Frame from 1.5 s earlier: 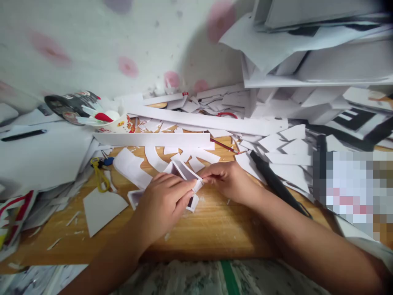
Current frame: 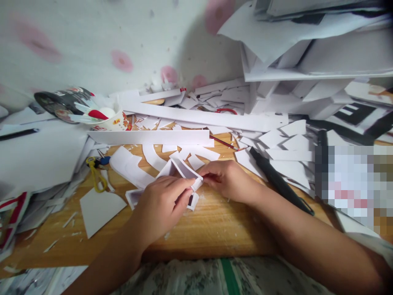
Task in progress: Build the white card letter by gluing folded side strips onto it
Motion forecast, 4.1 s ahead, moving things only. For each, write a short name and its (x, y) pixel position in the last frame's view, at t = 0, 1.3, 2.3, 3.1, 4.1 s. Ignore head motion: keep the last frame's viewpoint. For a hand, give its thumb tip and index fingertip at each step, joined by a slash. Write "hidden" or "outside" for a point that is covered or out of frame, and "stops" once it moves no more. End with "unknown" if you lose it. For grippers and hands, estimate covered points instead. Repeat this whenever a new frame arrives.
white card letter with side strips: (173, 178) (173, 179) (173, 182) (157, 188) (157, 188)
left hand: (188, 189)/(196, 184) (188, 189)/(195, 188) (185, 188)/(189, 187) (204, 190)/(208, 201) (202, 186)/(203, 194)
right hand: (206, 179)/(197, 180) (207, 181)/(199, 182) (208, 187)/(216, 180) (207, 202)/(219, 186) (202, 191)/(213, 187)

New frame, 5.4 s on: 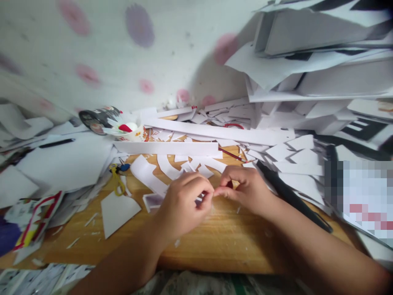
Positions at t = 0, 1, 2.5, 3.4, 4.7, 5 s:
white card letter with side strips: (173, 188) (173, 188) (173, 188) (192, 191) stops
left hand: (206, 191)/(212, 198) (205, 194)/(207, 199) (214, 187)/(210, 193) (203, 179)/(204, 182) (205, 186)/(201, 192) (204, 185)/(201, 192)
right hand: (212, 192)/(224, 192) (216, 195)/(218, 196) (215, 193)/(215, 195) (227, 187)/(222, 193) (218, 189)/(213, 194) (215, 189)/(210, 194)

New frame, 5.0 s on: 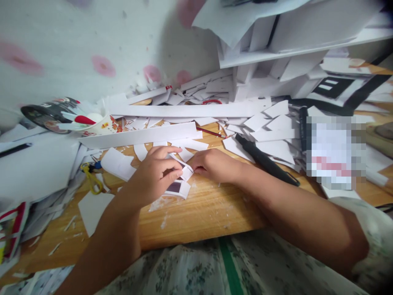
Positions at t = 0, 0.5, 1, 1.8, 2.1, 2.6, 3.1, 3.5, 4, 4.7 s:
left hand: (180, 168)/(180, 176) (176, 170)/(182, 174) (184, 167)/(180, 165) (189, 177)/(191, 165) (190, 177)/(193, 165) (192, 177)/(193, 167) (192, 177)/(191, 167) (192, 177)/(191, 167) (190, 177)/(192, 167) (190, 173)/(185, 167)
right hand: (195, 170)/(191, 176) (196, 171)/(194, 178) (205, 165)/(196, 171) (210, 168)/(199, 173) (211, 169)/(201, 174) (202, 168)/(198, 171) (199, 166)/(197, 167) (198, 164)/(196, 163) (200, 145)/(206, 150) (194, 165)/(200, 161)

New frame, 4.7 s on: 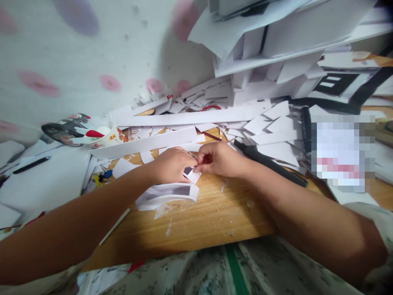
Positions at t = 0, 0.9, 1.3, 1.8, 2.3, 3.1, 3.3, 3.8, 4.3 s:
left hand: (193, 180)/(188, 173) (194, 180)/(192, 174) (194, 181)/(190, 174) (193, 180)/(196, 175) (193, 180)/(196, 175) (193, 180)/(190, 174) (193, 181)/(189, 174) (192, 182)/(186, 174) (192, 179)/(186, 174)
right hand: (195, 172)/(201, 167) (205, 163)/(200, 167) (204, 170)/(199, 172) (203, 174)/(203, 175) (202, 173)/(202, 175) (198, 169)/(199, 173) (198, 170)/(199, 172) (197, 168)/(199, 172) (195, 168)/(197, 172)

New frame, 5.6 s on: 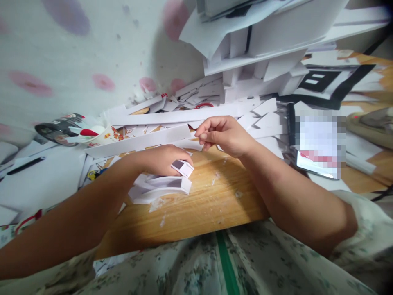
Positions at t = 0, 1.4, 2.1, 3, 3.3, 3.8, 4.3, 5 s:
left hand: (180, 173)/(191, 169) (167, 152)/(171, 149) (196, 168)/(189, 156) (185, 164)/(184, 154) (221, 157)/(218, 159) (186, 168)/(189, 167) (186, 168)/(186, 164) (197, 172)/(200, 172)
right hand: (199, 138)/(197, 137) (176, 163)/(175, 153) (181, 156)/(178, 157) (181, 140)/(188, 142) (111, 180)/(123, 192) (211, 188)/(210, 190) (219, 215)/(213, 215) (302, 177)/(297, 179)

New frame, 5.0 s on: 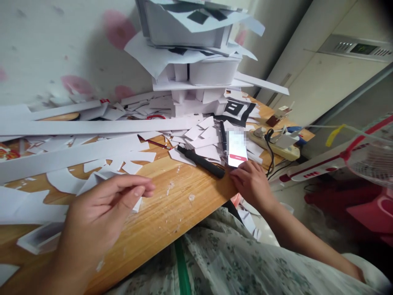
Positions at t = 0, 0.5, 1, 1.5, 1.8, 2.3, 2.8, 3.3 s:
left hand: (145, 185)/(149, 184) (148, 195)/(154, 181) (110, 175)/(113, 173) (112, 171)/(113, 177) (111, 169)/(112, 175) (111, 172)/(114, 180) (109, 168)/(120, 175) (109, 168)/(121, 177)
right hand: (232, 174)/(230, 176) (196, 179)/(196, 184) (104, 175)/(94, 159) (104, 181)/(109, 144) (104, 179)/(108, 145) (108, 181)/(97, 145) (106, 183)/(101, 137) (107, 184)/(107, 140)

